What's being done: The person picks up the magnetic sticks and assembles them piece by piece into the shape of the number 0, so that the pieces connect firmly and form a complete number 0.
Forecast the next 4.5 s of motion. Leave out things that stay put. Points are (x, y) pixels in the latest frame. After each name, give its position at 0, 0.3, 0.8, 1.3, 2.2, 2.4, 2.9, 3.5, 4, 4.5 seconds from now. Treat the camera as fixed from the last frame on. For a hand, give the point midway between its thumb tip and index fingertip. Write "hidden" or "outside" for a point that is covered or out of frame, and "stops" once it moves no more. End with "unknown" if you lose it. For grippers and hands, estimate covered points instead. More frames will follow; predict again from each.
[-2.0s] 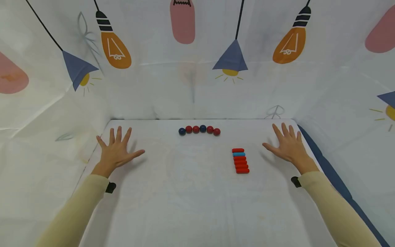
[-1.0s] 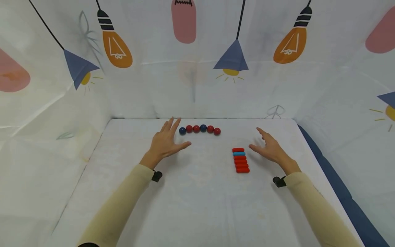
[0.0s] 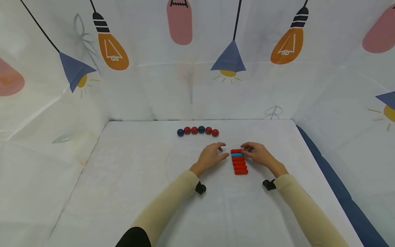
red magnetic stick: (236, 151) (236, 151) (236, 151) (237, 149) (224, 146) (217, 145) (204, 147) (200, 150) (200, 149) (201, 147)
left hand: (228, 151) (232, 152) (233, 152) (234, 150) (221, 146) (215, 146) (200, 147) (197, 151) (197, 149) (199, 147)
right hand: (244, 152) (243, 152) (244, 152) (243, 150) (229, 146) (223, 147) (208, 148) (203, 152) (203, 150) (204, 148)

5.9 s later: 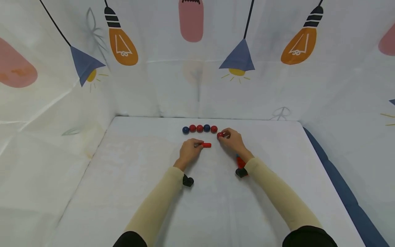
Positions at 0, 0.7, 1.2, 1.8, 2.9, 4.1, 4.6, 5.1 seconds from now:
red magnetic ball: (220, 136) (219, 143) (216, 144) stops
left hand: (204, 145) (203, 145) (204, 145) (204, 145) (203, 145) (186, 130) stops
right hand: (222, 135) (221, 144) (217, 144) stops

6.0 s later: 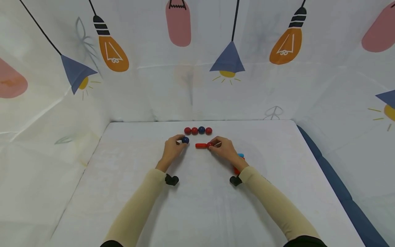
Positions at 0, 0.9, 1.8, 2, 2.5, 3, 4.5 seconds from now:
dark blue magnetic ball: (185, 141) (190, 145) stops
right hand: (210, 146) (211, 146) (211, 146) (210, 146) (217, 144) (231, 148) (241, 156)

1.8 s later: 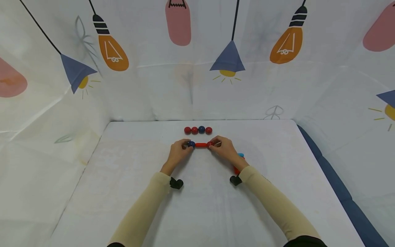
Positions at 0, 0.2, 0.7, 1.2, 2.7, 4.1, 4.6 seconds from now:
light blue magnetic stick: (240, 154) (240, 154) (240, 154) (240, 154) (236, 155) (208, 154) (203, 152)
right hand: (210, 145) (210, 145) (217, 143) (230, 148) (240, 155) (211, 156) (204, 154)

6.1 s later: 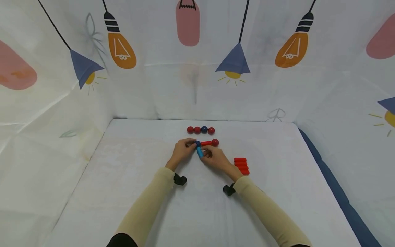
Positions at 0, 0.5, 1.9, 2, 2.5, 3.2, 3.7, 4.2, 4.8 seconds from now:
right hand: (201, 155) (199, 155) (200, 153) (201, 150) (205, 134) (207, 126) stops

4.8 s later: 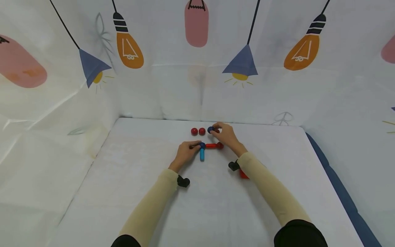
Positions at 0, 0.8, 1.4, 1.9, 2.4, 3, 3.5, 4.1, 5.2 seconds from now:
dark blue magnetic ball: (211, 130) (208, 150) (205, 164) stops
red magnetic stick: (247, 163) (247, 163) (247, 163) (247, 163) (247, 163) (247, 163) (247, 163) (245, 163) (233, 162)
right hand: (213, 130) (209, 151) (206, 164) (204, 165) (206, 164) (234, 157) (248, 161) (248, 164) (235, 164)

